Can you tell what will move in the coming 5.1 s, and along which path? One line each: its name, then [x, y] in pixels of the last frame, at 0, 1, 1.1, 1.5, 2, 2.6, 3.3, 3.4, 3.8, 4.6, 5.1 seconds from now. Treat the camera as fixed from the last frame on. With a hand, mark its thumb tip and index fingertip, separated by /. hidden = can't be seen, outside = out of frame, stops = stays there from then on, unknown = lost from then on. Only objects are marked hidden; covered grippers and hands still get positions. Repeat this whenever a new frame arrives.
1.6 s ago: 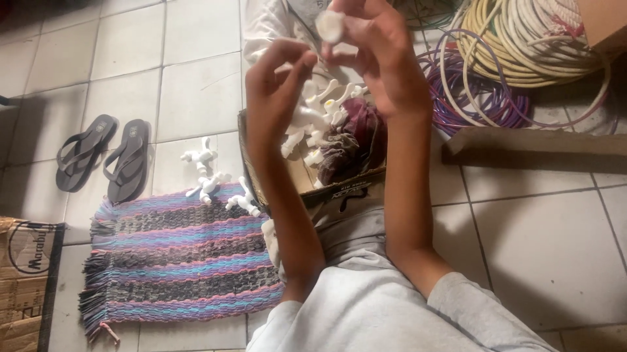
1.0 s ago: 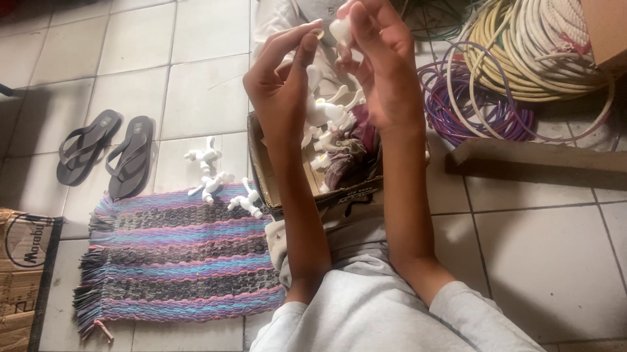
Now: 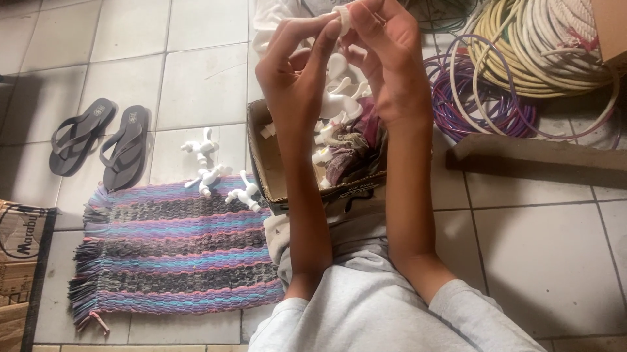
white plastic faucet: [336, 68] [363, 67] [360, 68] [354, 79] [356, 79] [355, 80] [350, 80] [335, 72] [281, 90] [275, 80] [302, 50]
white plastic hose nozzle: [342, 20] outside outside outside outside outside outside outside [336, 35] [306, 64] hidden
small pale yellow washer: [336, 17] [352, 2] [353, 0] outside outside outside outside outside [335, 35] hidden hidden
left hand: [337, 28]/[337, 22] [345, 30]/outside [344, 32]/outside [352, 36]/outside [349, 31]/outside [351, 35]/[361, 5] [330, 36]/outside [311, 27]/outside [220, 56]/[224, 37] [212, 55]/[219, 32] [341, 38]/[311, 13]
right hand: [356, 11]/[355, 16] outside/[369, 14] outside/[359, 10] outside/[358, 0] outside/[364, 7] outside/[372, 6] outside/[364, 9] outside/[366, 10] [348, 20]/[341, 37] [308, 60]/[311, 56] [337, 23]/[329, 28]

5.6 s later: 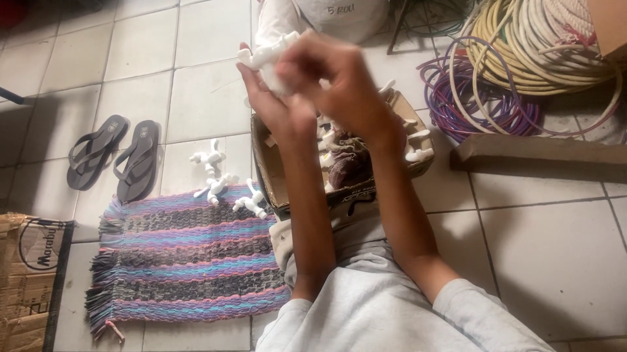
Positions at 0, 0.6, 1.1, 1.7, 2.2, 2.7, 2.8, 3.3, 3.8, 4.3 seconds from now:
white plastic faucet: [271, 61] [281, 63] [302, 71] [300, 74] [305, 76] [306, 76] [308, 77] [305, 78] [310, 82] [305, 76]
white plastic hose nozzle: hidden [318, 23] [309, 35] [316, 51] [319, 55] [325, 54] [329, 58] [321, 53] [323, 67] [315, 46]
left hand: [239, 63]/[266, 52] [245, 54]/[264, 35] [272, 36]/[297, 59] [268, 38]/[300, 67] [278, 38]/[301, 73] [280, 40]/[304, 70] [286, 41]/[303, 71] [279, 39]/[296, 77] [292, 48]/[303, 73] [272, 36]/[292, 74]
right hand: [281, 74]/[281, 78] [325, 20]/[326, 18] [314, 32]/[311, 27] [316, 38]/[330, 69] [308, 48]/[309, 51] [304, 66]/[312, 54] [307, 59]/[323, 70] [302, 61]/[319, 58] [323, 41]/[332, 79] [296, 56]/[295, 43]

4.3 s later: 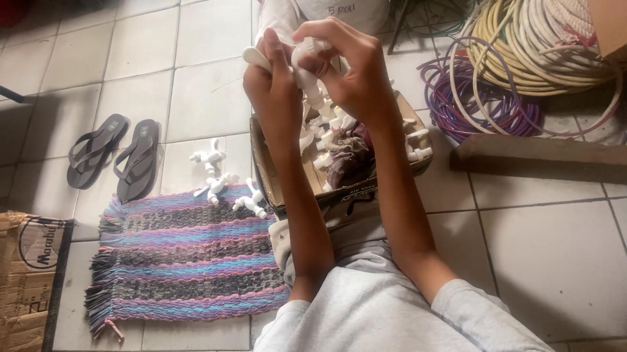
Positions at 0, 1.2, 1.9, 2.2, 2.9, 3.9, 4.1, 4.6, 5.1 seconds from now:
white plastic hose nozzle: [315, 45] [319, 46] [314, 48] [312, 50] [315, 48] [317, 55] [321, 55] [315, 58] [318, 60]
left hand: [272, 35]/[291, 73] [278, 42]/[297, 75] [275, 42]/[289, 53] [261, 40]/[288, 71] [266, 37]/[287, 77] [257, 40]/[285, 66] [261, 41]/[287, 69] [263, 41]/[291, 69] [261, 40]/[292, 71]
right hand: [296, 55]/[295, 42] [307, 51]/[299, 44] [288, 74]/[285, 68] [298, 60]/[305, 32] [297, 68]/[305, 39] [307, 71]/[308, 42] [312, 67]/[312, 53] [322, 47]/[313, 68] [294, 71]/[300, 62]

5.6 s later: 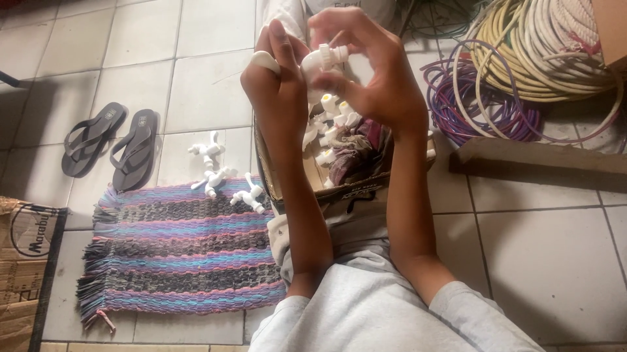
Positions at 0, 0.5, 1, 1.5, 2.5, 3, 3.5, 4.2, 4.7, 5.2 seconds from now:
white plastic faucet: [311, 72] [316, 77] [306, 84] [307, 80] [287, 82] [306, 109] [314, 108] [318, 58] [336, 130] [305, 88]
white plastic hose nozzle: [332, 56] [337, 51] [319, 61] [321, 50] [307, 72] [290, 89] [300, 85] [334, 90] [319, 88] [303, 87]
left hand: [280, 30]/[305, 70] [284, 31]/[308, 65] [278, 31]/[291, 70] [270, 29]/[296, 63] [240, 52]/[272, 47] [312, 52]/[308, 61] [297, 34]/[313, 62] [311, 39]/[333, 45] [363, 100]/[348, 96] [325, 73]/[293, 72]
right hand: [308, 82]/[313, 26] [316, 44]/[321, 61] [297, 78]/[301, 47] [298, 57]/[308, 48] [288, 90]/[286, 65] [287, 101]/[289, 62] [299, 95]/[298, 68] [327, 114]/[315, 104] [298, 164]/[274, 167] [255, 119]/[249, 112]

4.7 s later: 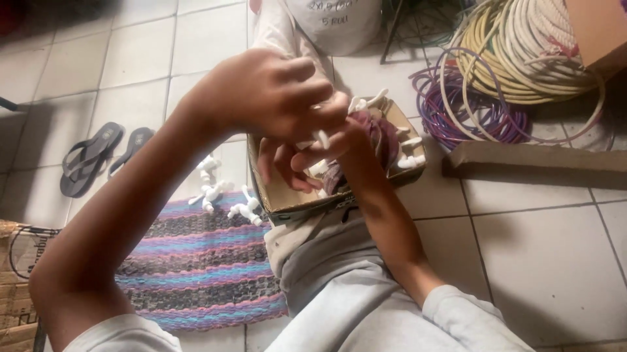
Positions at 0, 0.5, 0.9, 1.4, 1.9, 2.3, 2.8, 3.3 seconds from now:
white plastic faucet: [322, 138] [291, 100] [284, 78] [277, 77] [314, 86] [302, 78] [266, 87] [244, 105]
white plastic hose nozzle: [306, 99] [291, 98] [279, 97] [297, 74] [311, 65] [319, 64] [321, 65] [308, 110]
left hand: [346, 109]/[331, 106] [309, 85]/[279, 84] [294, 49]/[272, 55] [248, 66]/[277, 67] [271, 49]/[304, 66] [256, 49]/[290, 59] [256, 58]/[259, 57] [226, 60]/[243, 82]
right hand: [286, 172]/[264, 176] [246, 131]/[240, 124] [249, 92]/[259, 106] [292, 92]/[300, 73] [311, 64]/[317, 70] [297, 77]/[310, 38] [306, 77]/[317, 59] [286, 110]/[282, 110]

